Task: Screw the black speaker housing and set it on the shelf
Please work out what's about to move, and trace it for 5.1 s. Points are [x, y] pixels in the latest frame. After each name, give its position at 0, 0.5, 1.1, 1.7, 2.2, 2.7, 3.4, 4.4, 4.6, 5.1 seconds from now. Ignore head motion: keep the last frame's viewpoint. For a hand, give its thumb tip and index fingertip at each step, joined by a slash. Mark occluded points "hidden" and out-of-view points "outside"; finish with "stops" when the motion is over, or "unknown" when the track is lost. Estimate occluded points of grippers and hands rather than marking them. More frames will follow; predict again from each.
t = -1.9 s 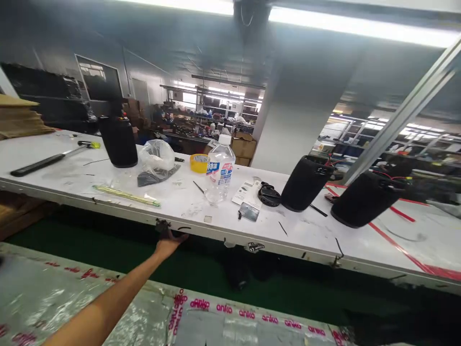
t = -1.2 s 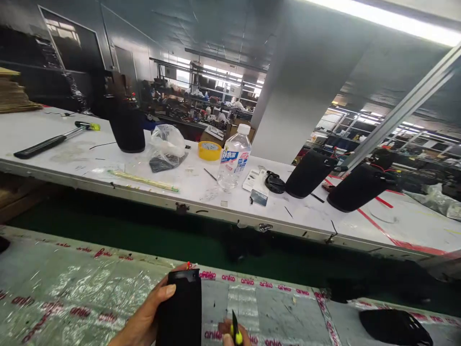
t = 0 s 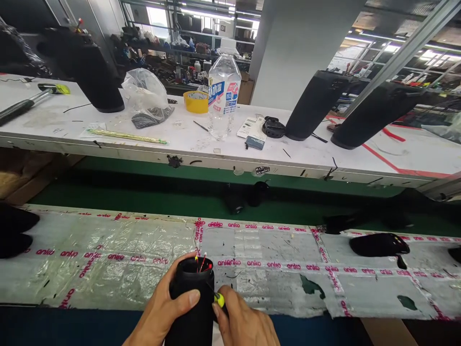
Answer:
black speaker housing with wires: [192, 306] [194, 312] [191, 321] [193, 330] [193, 309] [191, 324] [192, 338] [193, 339] [193, 339] [193, 344]
yellow and black utility knife: [218, 299] [218, 304] [228, 315] [223, 314] [227, 309] [227, 311] [228, 315] [231, 305] [226, 312] [229, 314]
left hand: [198, 288]/[195, 256] [207, 298]/[195, 262] [189, 290]/[198, 282] [192, 303]/[198, 270] [181, 268]/[190, 255] [198, 298]/[202, 273] [209, 319]/[212, 279] [208, 308]/[212, 280] [210, 312]/[212, 280] [215, 322]/[215, 283]
right hand: [217, 301]/[218, 296] [222, 309]/[221, 310] [227, 322]/[225, 306] [232, 319]/[226, 308] [203, 327]/[218, 292] unknown

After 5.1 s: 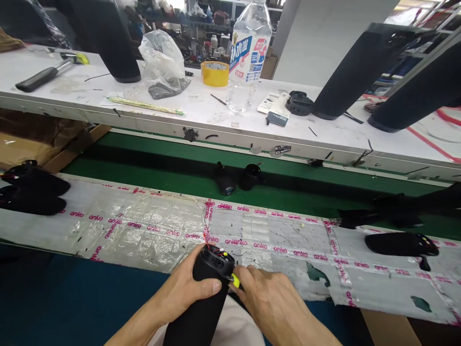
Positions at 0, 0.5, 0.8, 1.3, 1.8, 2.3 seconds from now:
black speaker housing with wires: [202, 298] [204, 297] [205, 289] [204, 281] stops
yellow and black utility knife: [235, 281] [233, 279] [236, 278] [232, 275] [233, 272] [227, 269]
left hand: [222, 283]/[223, 252] [223, 279]/[219, 250] [221, 273]/[222, 248] [221, 269]/[217, 238] [217, 269]/[207, 236] [217, 264]/[208, 235]
right hand: [240, 285]/[237, 281] [240, 286]/[239, 286] [236, 282]/[236, 277] [240, 278]/[235, 271] [248, 279]/[237, 274] [242, 279]/[233, 279]

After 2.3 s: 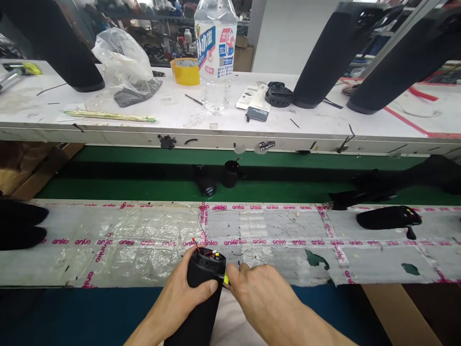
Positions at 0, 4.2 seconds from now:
black speaker housing with wires: [201, 298] [197, 287]
left hand: [215, 278]/[203, 246] [197, 293]/[210, 257]
right hand: [243, 287]/[234, 288] [227, 290]/[226, 278]

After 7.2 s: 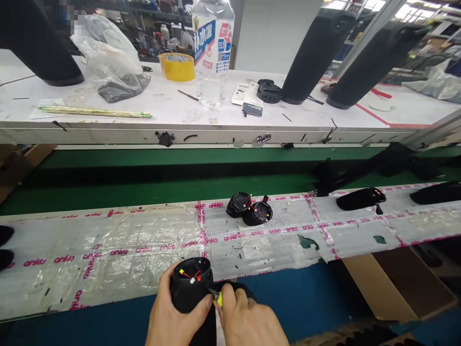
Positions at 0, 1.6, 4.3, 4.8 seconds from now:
black speaker housing with wires: [194, 300] [181, 304] hidden hidden
yellow and black utility knife: [219, 299] [229, 310] hidden hidden
left hand: [204, 288]/[182, 266] [179, 264]/[192, 259] unknown
right hand: [231, 301]/[224, 300] [238, 319]/[235, 312] unknown

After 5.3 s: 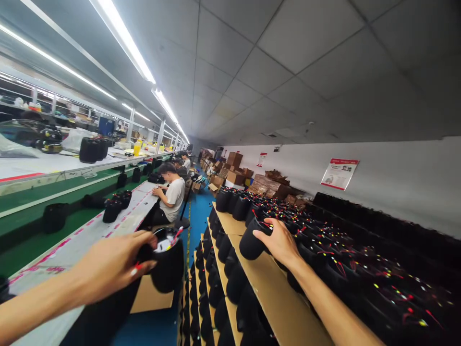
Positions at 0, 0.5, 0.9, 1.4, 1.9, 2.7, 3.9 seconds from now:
black speaker housing with wires: hidden [204, 209] [213, 205] [216, 204] [228, 203] [233, 207] [233, 207]
black speaker housing with wires: [254, 238] [252, 221] [245, 212] [244, 212] [243, 213] [245, 210] [244, 207]
right hand: [258, 230]/[263, 220] [255, 216]/[261, 211] [249, 208]/[254, 205] [247, 209]/[251, 205] [247, 211]/[251, 206] stops

